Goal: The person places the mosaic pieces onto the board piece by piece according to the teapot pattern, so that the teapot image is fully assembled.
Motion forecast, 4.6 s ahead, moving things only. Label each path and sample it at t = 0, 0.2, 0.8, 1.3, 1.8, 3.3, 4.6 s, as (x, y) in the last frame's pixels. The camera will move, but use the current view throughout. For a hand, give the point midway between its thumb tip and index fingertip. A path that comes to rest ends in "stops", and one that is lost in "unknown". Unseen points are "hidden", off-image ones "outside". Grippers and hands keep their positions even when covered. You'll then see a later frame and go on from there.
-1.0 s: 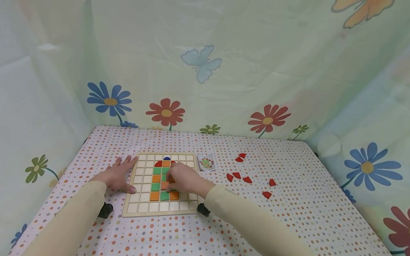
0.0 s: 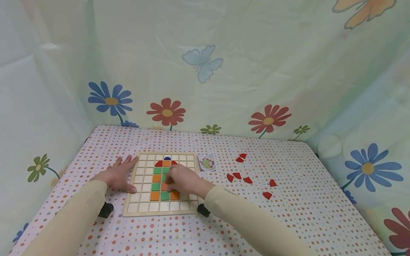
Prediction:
red quarter-circle tile: (230, 177) (230, 177) (230, 177) (230, 177) (228, 177) (224, 178) (183, 170)
right hand: (176, 189) (177, 187) (215, 169) (238, 172) (237, 180) (233, 180) (191, 171)

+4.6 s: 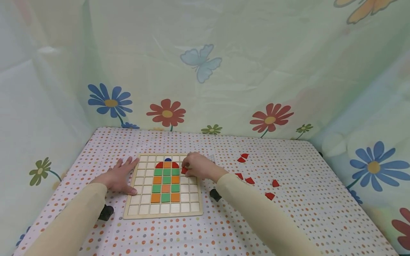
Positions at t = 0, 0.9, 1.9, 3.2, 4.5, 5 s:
red quarter-circle tile: hidden hidden (239, 176) (231, 178) (195, 178) (193, 179)
right hand: (192, 172) (195, 171) (241, 166) (239, 181) (205, 179) (202, 179)

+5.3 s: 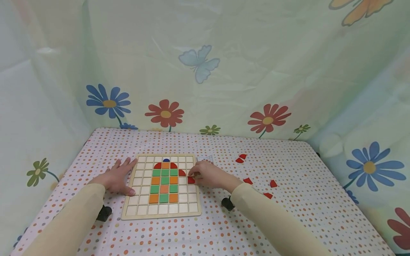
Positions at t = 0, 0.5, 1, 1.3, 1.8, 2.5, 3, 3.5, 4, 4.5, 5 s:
red quarter-circle tile: (248, 181) (248, 181) (248, 181) (248, 181) (245, 182) (240, 179) (238, 182) (234, 183) (220, 184) (197, 188) (192, 189)
right hand: (201, 180) (203, 180) (228, 175) (250, 176) (255, 184) (249, 182) (247, 183) (243, 185) (230, 185) (207, 190) (203, 190)

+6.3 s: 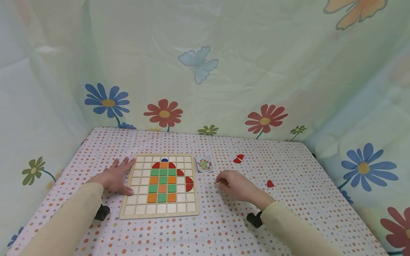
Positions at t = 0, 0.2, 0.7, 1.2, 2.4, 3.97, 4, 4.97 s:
red quarter-circle tile: hidden hidden (264, 195) (258, 197) (241, 198) (181, 197) stops
right hand: (228, 185) (244, 185) (273, 195) (268, 201) (248, 200) (190, 200) stops

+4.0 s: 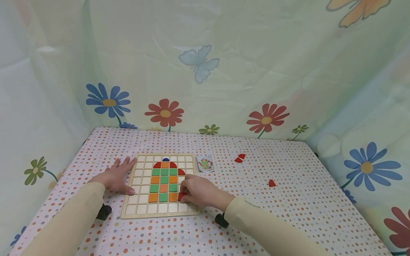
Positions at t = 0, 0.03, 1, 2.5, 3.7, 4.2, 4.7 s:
red quarter-circle tile: (239, 160) (239, 160) (239, 160) (238, 160) (226, 160) (182, 165) (149, 172)
right hand: (191, 199) (191, 199) (191, 197) (247, 162) (234, 163) (191, 168) (159, 175)

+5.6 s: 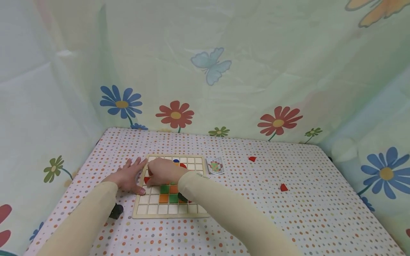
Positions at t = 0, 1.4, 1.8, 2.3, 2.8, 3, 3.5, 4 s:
right hand: (158, 181) (153, 183) (154, 183) (155, 183) (156, 180) (156, 179) (158, 178) (207, 163)

